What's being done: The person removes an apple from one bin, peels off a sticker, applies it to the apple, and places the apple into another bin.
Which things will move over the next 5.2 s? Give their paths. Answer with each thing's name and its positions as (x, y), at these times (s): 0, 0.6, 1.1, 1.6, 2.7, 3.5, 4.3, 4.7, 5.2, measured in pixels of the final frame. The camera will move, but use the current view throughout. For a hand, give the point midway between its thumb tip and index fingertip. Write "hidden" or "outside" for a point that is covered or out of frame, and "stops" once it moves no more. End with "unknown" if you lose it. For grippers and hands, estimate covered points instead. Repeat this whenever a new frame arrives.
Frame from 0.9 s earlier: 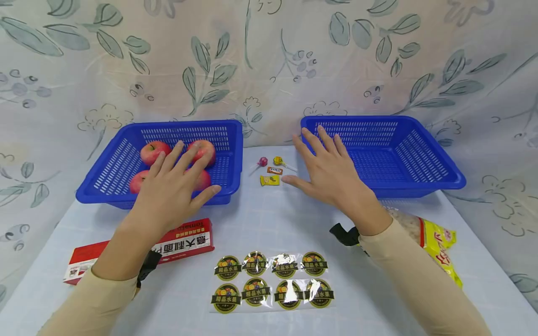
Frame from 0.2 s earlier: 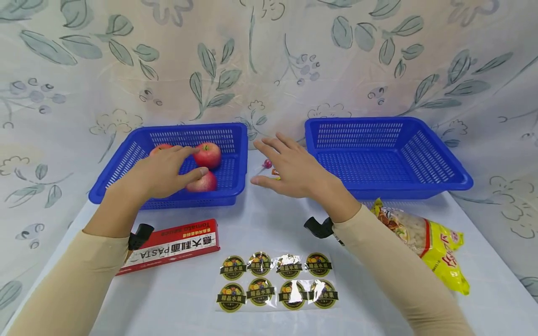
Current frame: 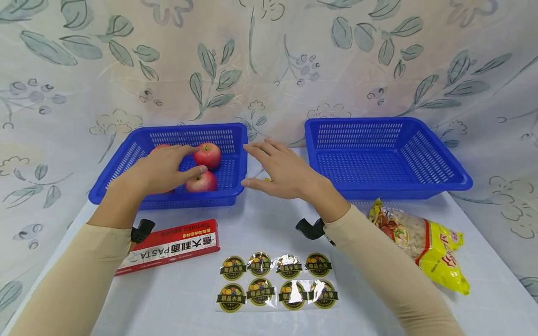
red apple: (202, 183) (202, 183) (202, 183) (204, 183) (189, 178) (213, 181) (258, 200) (274, 200) (275, 207)
left hand: (202, 160) (203, 169) (200, 175) (203, 182) (188, 175) (215, 178) (257, 197) (274, 203) (274, 210)
right hand: (245, 163) (231, 169) (235, 170) (237, 171) (236, 169) (252, 177) (272, 200) (288, 200) (287, 207)

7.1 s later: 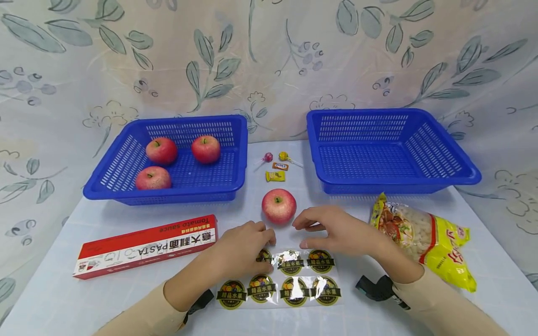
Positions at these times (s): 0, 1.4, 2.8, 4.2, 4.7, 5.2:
round black and gold sticker: (263, 259) (263, 259) (268, 249) (280, 224) (281, 220) (280, 217)
left hand: (274, 260) (250, 267) (257, 260) (272, 231) (272, 227) (270, 224)
right hand: (298, 239) (292, 256) (280, 247) (292, 225) (292, 220) (291, 216)

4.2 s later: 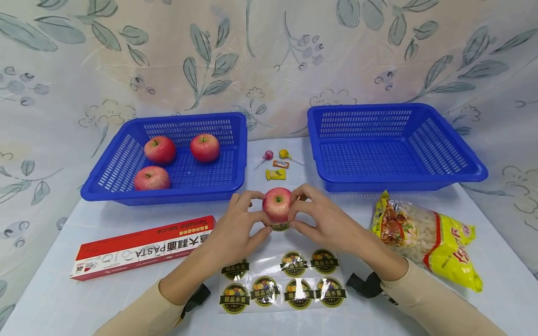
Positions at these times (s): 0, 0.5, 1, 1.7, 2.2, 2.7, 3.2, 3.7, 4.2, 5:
red apple: (278, 205) (277, 205) (277, 204) (277, 204) (278, 204) (279, 205) (279, 205) (280, 206) (280, 205) (320, 211)
round black and gold sticker: (280, 225) (281, 221) (280, 218) (281, 216) (282, 217) (282, 218) (282, 217) (282, 217) (282, 217) (327, 225)
left hand: (272, 232) (273, 227) (270, 224) (269, 221) (272, 217) (273, 217) (271, 220) (271, 222) (261, 211) (295, 189)
right hand: (293, 226) (293, 220) (292, 216) (292, 213) (292, 211) (292, 210) (293, 213) (291, 213) (281, 207) (321, 214)

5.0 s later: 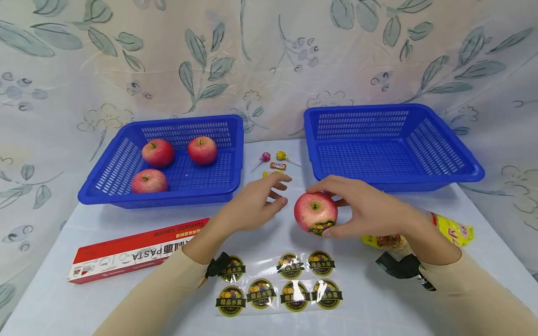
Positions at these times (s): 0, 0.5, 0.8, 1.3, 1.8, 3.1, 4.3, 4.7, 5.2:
red apple: (315, 213) (349, 176) (351, 161) (350, 128) (343, 124) (333, 142) hidden (334, 142) (334, 142)
round black and gold sticker: (322, 227) (359, 190) (358, 171) (355, 135) (346, 129) (335, 148) hidden (336, 148) (336, 148)
left hand: (291, 191) (314, 174) (320, 170) (322, 170) (322, 168) (322, 169) (226, 159) (196, 152) (182, 138)
right hand: (316, 215) (353, 178) (355, 160) (355, 126) (346, 121) (335, 140) (288, 142) (253, 165) (234, 179)

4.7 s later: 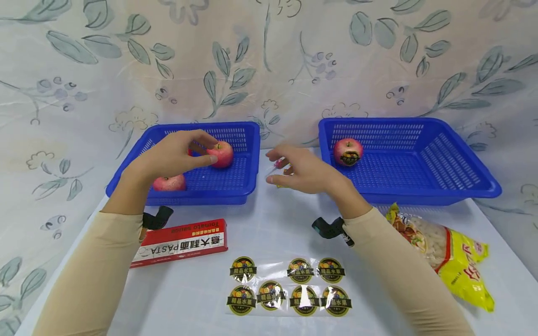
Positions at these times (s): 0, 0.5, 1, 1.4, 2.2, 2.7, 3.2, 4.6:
red apple: (219, 154) (219, 154) (219, 154) (219, 154) (222, 154) (210, 144) (222, 164) (282, 209)
left hand: (217, 154) (204, 141) (216, 137) (220, 146) (226, 150) (213, 141) (226, 163) (283, 212)
right hand: (269, 169) (250, 181) (250, 181) (251, 182) (251, 181) (252, 178) (266, 177) (293, 211)

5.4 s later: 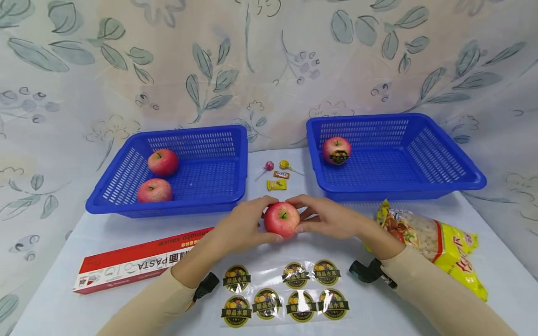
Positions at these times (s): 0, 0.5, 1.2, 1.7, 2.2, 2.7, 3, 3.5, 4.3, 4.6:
round black and gold sticker: (296, 275) (296, 275) (296, 275) (296, 275) (296, 275) (297, 275) (298, 276) (299, 273) (286, 251) (285, 239)
left hand: (282, 222) (279, 215) (271, 252) (279, 275) (277, 279) (280, 275) (282, 274) (274, 286) (275, 255) (275, 244)
right hand: (290, 218) (298, 211) (314, 232) (299, 261) (296, 273) (298, 268) (300, 268) (306, 266) (297, 252) (295, 240)

